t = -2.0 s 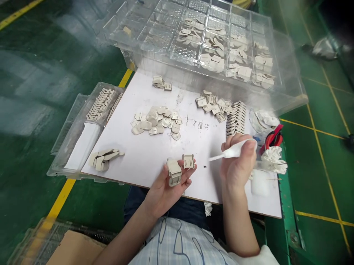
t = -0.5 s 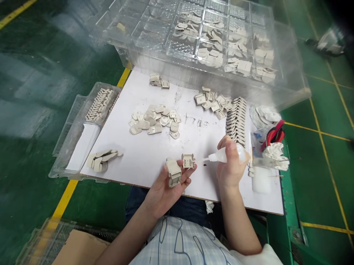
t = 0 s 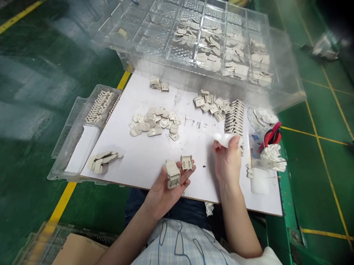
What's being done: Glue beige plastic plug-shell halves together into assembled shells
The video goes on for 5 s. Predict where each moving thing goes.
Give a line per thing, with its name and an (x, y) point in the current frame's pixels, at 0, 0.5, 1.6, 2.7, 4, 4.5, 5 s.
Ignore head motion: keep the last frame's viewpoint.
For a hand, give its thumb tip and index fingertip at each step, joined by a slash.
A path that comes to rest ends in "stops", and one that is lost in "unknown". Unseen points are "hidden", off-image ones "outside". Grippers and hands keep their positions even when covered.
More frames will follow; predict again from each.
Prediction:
white glue bottle: (226, 139) (199, 141) stops
thin metal needle tool: hidden hidden (222, 179) (321, 176) hidden hidden hidden
beige angled plug-shell body: (173, 174) (173, 179) (188, 179) (188, 180) (179, 176) (181, 176) (184, 176)
beige square shell half: (187, 163) (188, 167) (202, 172) (203, 171) (197, 180) (191, 180) (191, 185)
left hand: (166, 163)/(179, 165) (169, 166)/(179, 169) (182, 165)/(193, 167) (183, 167)/(193, 168) (177, 173)/(182, 165) (184, 176)/(185, 164) (190, 181)/(183, 163)
right hand: (235, 134)/(219, 145) (198, 145)/(202, 138) (236, 173)/(232, 181) (336, 174)/(324, 181) (197, 186)/(198, 172) (192, 185)/(192, 172) (189, 187)/(190, 176)

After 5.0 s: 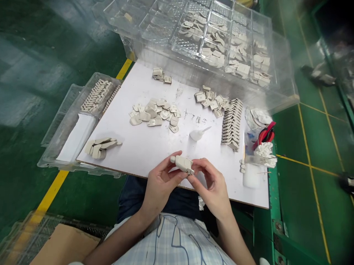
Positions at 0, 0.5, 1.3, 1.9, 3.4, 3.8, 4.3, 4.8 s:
white glue bottle: (196, 135) (196, 135) (196, 135) (196, 135) (196, 135) (196, 135) (196, 135) (220, 142)
beige angled plug-shell body: (183, 163) (187, 164) (185, 167) (185, 176) (110, 150) stops
beige square shell half: (190, 172) (186, 175) (181, 179) (178, 178) (100, 155) stops
beige angled plug-shell body: hidden hidden hidden hidden (231, 144) (233, 151) (178, 165) (178, 165)
left hand: (188, 169)/(181, 153) (181, 173)/(186, 176) (180, 173)/(185, 176) (169, 176)/(176, 166) (129, 167)/(120, 163) (161, 172)/(166, 174) (172, 157)/(184, 159) (174, 157)/(187, 159)
right hand: (187, 175)/(188, 165) (187, 173)/(185, 164) (185, 177)/(184, 169) (181, 182)/(178, 167) (234, 150)/(237, 148) (231, 154)/(234, 152) (197, 152)/(200, 142) (222, 139)/(218, 141)

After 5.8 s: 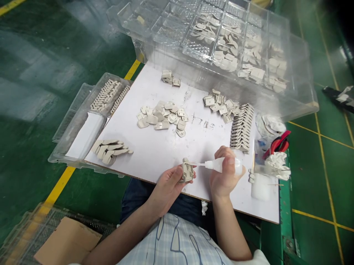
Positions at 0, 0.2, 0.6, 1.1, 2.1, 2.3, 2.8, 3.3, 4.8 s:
white glue bottle: (223, 166) (223, 165) (226, 166) (223, 168) (226, 169) (229, 147) (211, 133) (206, 131) (206, 131)
thin metal needle tool: (273, 185) (273, 185) (273, 185) (273, 185) (273, 185) hidden hidden hidden (293, 179)
beige angled plug-shell body: (187, 172) (187, 171) (187, 171) (187, 171) (186, 170) (186, 172) (183, 173) (161, 180) (191, 176)
left hand: (182, 164)/(196, 169) (183, 164)/(195, 171) (183, 164)/(195, 169) (183, 163)/(195, 166) (182, 163)/(195, 166) (181, 164)/(195, 167) (177, 168)/(192, 168) (151, 177)/(172, 175) (186, 166)/(199, 169)
right hand: (229, 154)/(220, 171) (229, 154)/(220, 172) (232, 154)/(223, 172) (230, 156)/(223, 174) (240, 157)/(228, 174) (244, 144)/(224, 152) (209, 137)/(217, 133) (183, 134)/(187, 136) (345, 187)/(317, 190)

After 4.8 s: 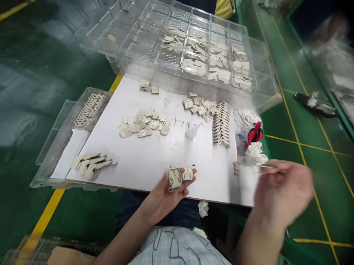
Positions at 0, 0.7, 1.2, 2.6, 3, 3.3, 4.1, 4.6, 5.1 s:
thin metal needle tool: (262, 166) (205, 171) (241, 170) hidden hidden hidden hidden (245, 176) (245, 176)
beige angled plug-shell body: (175, 178) (174, 178) (175, 178) (168, 207) (166, 187) (170, 183) (176, 182) (173, 177) (173, 178)
beige rounded shell half: (188, 174) (187, 174) (188, 173) (187, 192) (186, 177) (186, 178) (188, 179) (180, 180) (176, 179)
left hand: (168, 169)/(182, 170) (167, 169)/(183, 170) (167, 168)/(182, 170) (159, 211)/(183, 204) (161, 183)/(178, 182) (170, 185)/(181, 179) (178, 188)/(184, 177) (174, 178)/(176, 168) (174, 180)/(176, 170)
right hand: (298, 166)/(281, 172) (225, 161)/(216, 168) (271, 165)/(258, 172) (194, 188)/(181, 186) (190, 181)/(191, 180) (193, 182)/(192, 179) (192, 184)/(190, 178) (182, 187)/(180, 180) (179, 186)/(175, 180)

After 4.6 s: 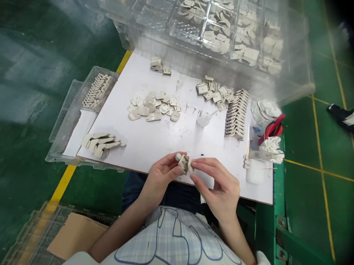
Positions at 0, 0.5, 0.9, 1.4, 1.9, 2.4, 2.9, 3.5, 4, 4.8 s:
beige angled plug-shell body: (183, 163) (183, 164) (182, 163) (189, 171) (189, 173) (190, 173) (185, 171) (187, 173) (185, 172) (188, 178)
beige rounded shell half: (190, 166) (186, 165) (182, 161) (189, 168) (189, 169) (190, 170) (189, 171) (188, 172) (188, 173) (189, 175)
left hand: (184, 164)/(186, 155) (184, 166)/(185, 157) (186, 163)/(184, 161) (187, 169)/(188, 176) (187, 169)/(187, 178) (188, 171)/(189, 179) (187, 167)/(186, 181) (185, 165)/(185, 180) (187, 167)/(185, 180) (185, 172)/(188, 183)
right hand: (192, 174)/(191, 167) (189, 173)/(186, 166) (188, 173)/(187, 165) (190, 171)/(190, 173) (191, 172)/(191, 174) (192, 174)/(192, 174) (187, 176)/(186, 178) (188, 176)/(188, 178) (188, 176)/(187, 178) (191, 177)/(192, 181)

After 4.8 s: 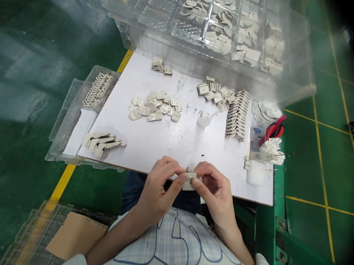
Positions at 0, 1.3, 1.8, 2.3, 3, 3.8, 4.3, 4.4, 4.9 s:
white glue bottle: (204, 121) (204, 121) (204, 121) (204, 121) (204, 121) (204, 121) (198, 116) (197, 117) (197, 123)
beige angled plug-shell body: (189, 179) (190, 178) (186, 172) (175, 170) (154, 153) (175, 179) (169, 163) stops
beige rounded shell half: (190, 176) (190, 174) (186, 171) (176, 167) (154, 150) (175, 176) (168, 158) stops
beige square shell half: hidden hidden hidden hidden (214, 98) (196, 168) (184, 155) stops
left hand: (186, 173)/(189, 184) (188, 174)/(188, 183) (180, 167)/(184, 176) (169, 167)/(183, 163) (146, 148)/(161, 147) (166, 179)/(185, 180) (160, 155)/(177, 154) (161, 154)/(177, 152) (159, 153)/(172, 153)
right hand: (192, 178)/(193, 181) (192, 177)/(192, 181) (186, 182)/(186, 175) (184, 173)/(178, 169) (213, 102)/(208, 97) (201, 167)/(188, 160) (203, 123)/(206, 118) (205, 120)/(205, 120) (194, 124)/(203, 121)

